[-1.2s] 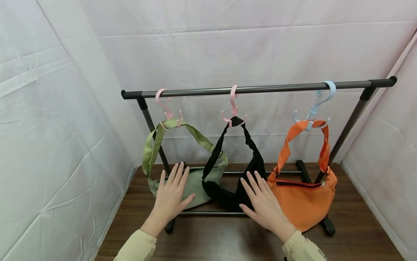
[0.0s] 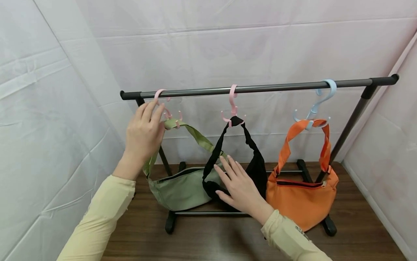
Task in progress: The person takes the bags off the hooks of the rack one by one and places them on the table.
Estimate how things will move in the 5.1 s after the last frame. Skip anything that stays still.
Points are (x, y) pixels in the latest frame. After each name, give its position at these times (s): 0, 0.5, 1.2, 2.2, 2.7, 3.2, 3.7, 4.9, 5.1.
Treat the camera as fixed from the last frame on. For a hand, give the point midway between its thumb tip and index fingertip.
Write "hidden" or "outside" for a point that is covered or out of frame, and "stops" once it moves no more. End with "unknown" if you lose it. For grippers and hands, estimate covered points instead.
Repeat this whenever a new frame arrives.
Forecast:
green shoulder bag: (182, 187) (182, 187) (182, 187) (178, 184) (177, 183) (175, 182) (180, 177) (179, 180) (181, 187)
left hand: (161, 113) (158, 99) (161, 99) (162, 100) (162, 100) (163, 100) (164, 101) (162, 99) (159, 101)
right hand: (211, 175) (209, 179) (199, 166) (190, 129) (181, 124) (178, 116) (174, 110) stops

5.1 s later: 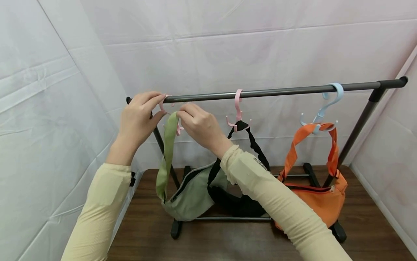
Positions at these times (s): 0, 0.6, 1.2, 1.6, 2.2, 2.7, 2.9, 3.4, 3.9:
green shoulder bag: (193, 194) (193, 200) (194, 199) (191, 197) (184, 203) (174, 209) (171, 213) (167, 217) (164, 219)
left hand: (164, 106) (163, 157) (168, 198) (172, 209) (159, 215) (145, 222) (138, 226) (136, 228) (128, 232)
right hand: (177, 115) (176, 122) (176, 120) (175, 120) (174, 125) (171, 133) (169, 138) (166, 154) (185, 167)

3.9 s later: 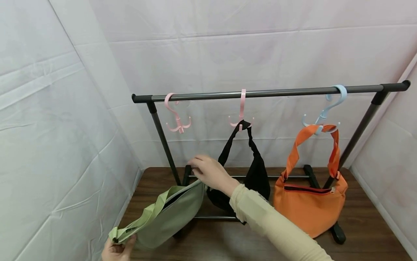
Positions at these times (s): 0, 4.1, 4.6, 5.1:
green shoulder bag: (166, 216) (173, 236) stops
right hand: (187, 165) (200, 234) stops

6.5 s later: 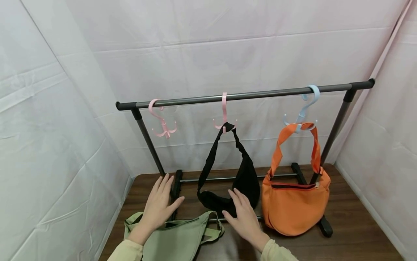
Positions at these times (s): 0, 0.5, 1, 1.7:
left hand: (176, 183) (200, 153) (212, 123) (225, 104)
right hand: (221, 196) (230, 182) (236, 168) (237, 164)

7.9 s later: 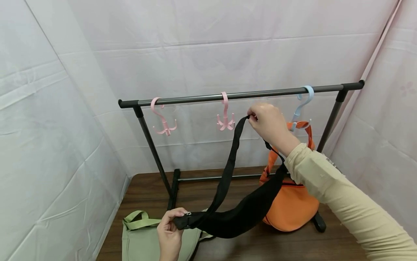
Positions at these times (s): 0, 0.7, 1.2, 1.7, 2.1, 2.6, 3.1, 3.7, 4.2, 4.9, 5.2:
black shoulder bag: (242, 214) (240, 216) (225, 210) (216, 203) (216, 207) (220, 212) (234, 223) (251, 243) (252, 246) (250, 243) (250, 241)
left hand: (185, 212) (180, 211) (175, 208) (163, 205) (160, 206) (160, 206) (171, 210) (191, 223) (197, 226) (200, 219) (200, 218)
right hand: (244, 116) (244, 132) (254, 151) (246, 169) (238, 172) (244, 182) (259, 198) (279, 227) (278, 235) stops

